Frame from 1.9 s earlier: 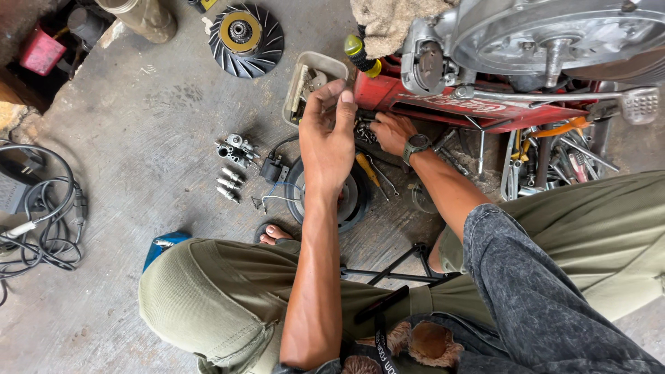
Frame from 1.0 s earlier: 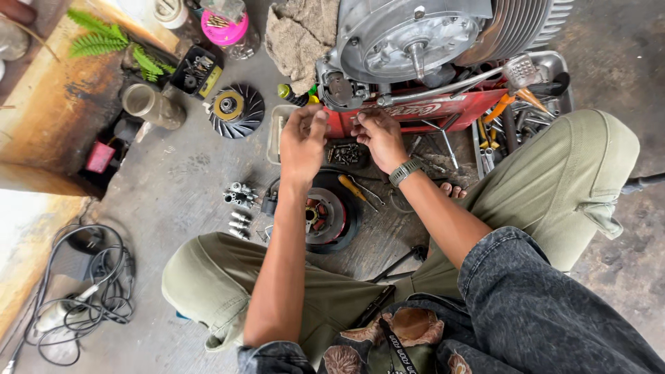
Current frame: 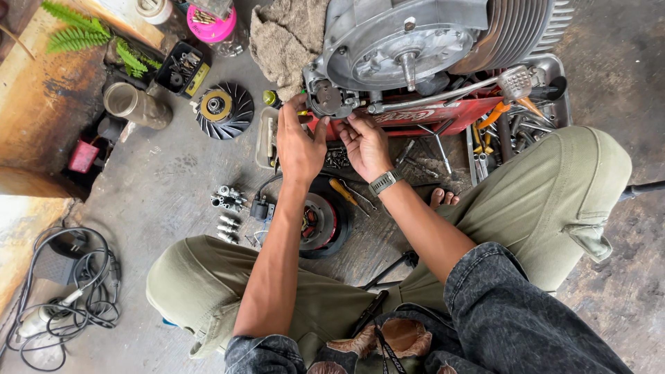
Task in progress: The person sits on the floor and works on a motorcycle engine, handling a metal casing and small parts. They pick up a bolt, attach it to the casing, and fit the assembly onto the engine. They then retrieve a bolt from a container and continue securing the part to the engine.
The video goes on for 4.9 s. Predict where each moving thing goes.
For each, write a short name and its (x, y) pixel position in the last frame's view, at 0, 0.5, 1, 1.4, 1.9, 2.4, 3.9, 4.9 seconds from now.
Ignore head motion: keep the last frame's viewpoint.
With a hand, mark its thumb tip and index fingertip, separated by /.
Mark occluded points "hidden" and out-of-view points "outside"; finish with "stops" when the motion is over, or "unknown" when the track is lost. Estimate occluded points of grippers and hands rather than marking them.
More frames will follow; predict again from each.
right hand: (348, 113)/(352, 114) (352, 113)/(354, 113) (350, 115)/(353, 114) (348, 115)/(351, 112) (351, 115)/(352, 111) (350, 115)/(353, 111) (351, 115)/(353, 112) (330, 161)/(333, 162)

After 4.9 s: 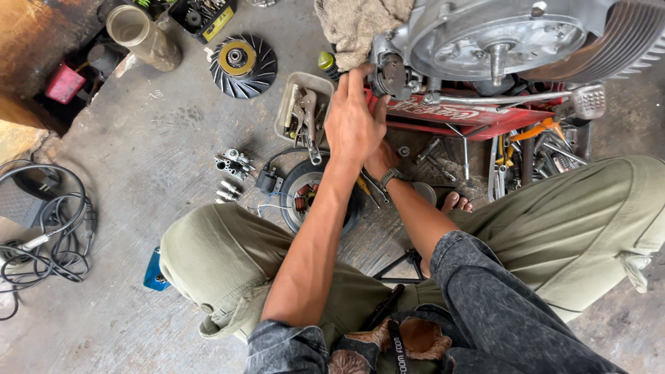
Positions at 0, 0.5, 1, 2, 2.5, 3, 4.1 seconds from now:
right hand: (358, 142)/(360, 144) (351, 132)/(355, 134) (391, 119)/(397, 121) (401, 104)/(407, 100) (402, 101)/(405, 101) (402, 99)/(400, 102) (400, 109)/(393, 104)

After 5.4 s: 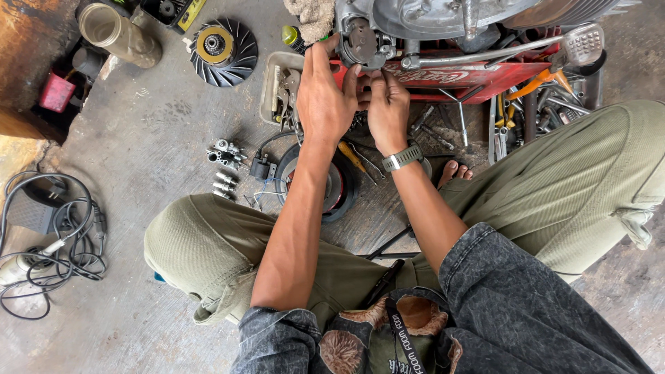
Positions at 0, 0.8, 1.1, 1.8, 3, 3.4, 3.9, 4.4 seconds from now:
translucent plastic jar of nuts: (120, 34) (120, 34) (120, 34) (120, 34) (120, 34) (120, 34) (120, 34) (284, 101)
left hand: (354, 67)/(335, 41) (355, 68)/(336, 42) (354, 68)/(336, 42) (355, 67)/(337, 43) (342, 81)/(326, 42) (263, 100)/(252, 94) (269, 127)/(249, 114) (290, 150)/(287, 140)
right hand: (376, 75)/(365, 77) (379, 73)/(360, 75) (381, 76)/(363, 76) (382, 73)/(364, 78) (364, 92)/(354, 89) (314, 120)/(304, 119) (299, 112)/(300, 76) (322, 116)/(327, 105)

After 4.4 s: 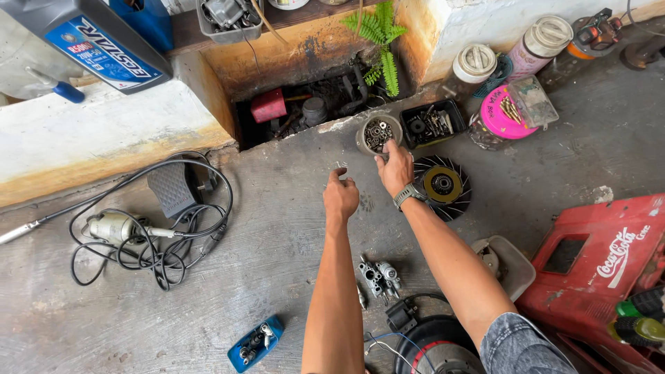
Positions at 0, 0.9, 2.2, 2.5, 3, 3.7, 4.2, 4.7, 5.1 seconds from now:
translucent plastic jar of nuts: (379, 136) (328, 230) (222, 214) (221, 213) (227, 195) (257, 123) (245, 93) (259, 113) (259, 113)
silver hex nut: hidden hidden hidden hidden (316, 157) (386, 189) (422, 211) (415, 189) (426, 156)
left hand: (347, 179)/(343, 171) (318, 155)/(355, 151) (259, 160)/(298, 136) (264, 166)/(291, 136) (244, 155)/(287, 131) (239, 117)/(276, 129) (199, 116)/(228, 123) (204, 153)/(228, 152) (260, 123)/(261, 132)
right hand: (376, 157)/(384, 150) (378, 211)/(374, 210) (327, 147)/(332, 143) (323, 145)/(331, 140) (323, 165)/(316, 159) (393, 195)/(383, 191) (427, 215)/(423, 207) (419, 193)/(415, 183) (429, 155)/(425, 157)

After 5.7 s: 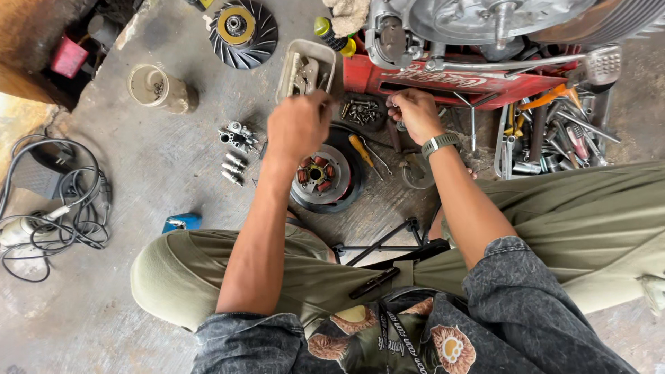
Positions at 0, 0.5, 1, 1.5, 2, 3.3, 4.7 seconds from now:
left hand: (328, 114)/(332, 107) (194, 25)/(189, 7) (290, 79)/(297, 76) (296, 86)/(300, 80) (312, 97)/(311, 87) (310, 99)/(311, 101) (377, 72)/(377, 67)
right hand: (394, 99)/(390, 100) (395, 101)/(386, 102) (375, 104)/(369, 105) (370, 118)/(371, 117) (371, 119)/(372, 114) (369, 115)/(369, 111) (399, 120)/(396, 107)

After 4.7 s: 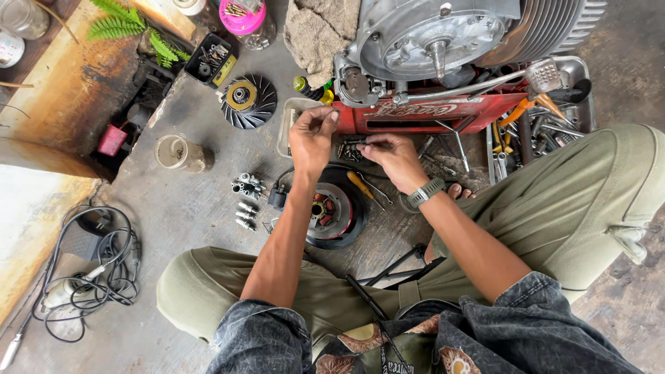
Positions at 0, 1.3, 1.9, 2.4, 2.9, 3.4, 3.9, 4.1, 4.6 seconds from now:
small metal washer: (359, 145) (361, 147) (360, 144) (361, 142) (357, 138) (347, 112) (346, 110) stops
left hand: (337, 114)/(336, 110) (339, 106)/(340, 104) (341, 107)/(343, 106) (341, 102)/(343, 106) (328, 102)/(339, 106) (329, 105)/(336, 105) stops
right hand: (367, 151)/(364, 140) (361, 149)/(362, 143) (360, 146)/(360, 142) (360, 144)/(362, 142) (358, 140)/(361, 137) (349, 116)/(351, 115) (349, 110)/(348, 113) (347, 107)/(344, 111) (344, 107)/(341, 111)

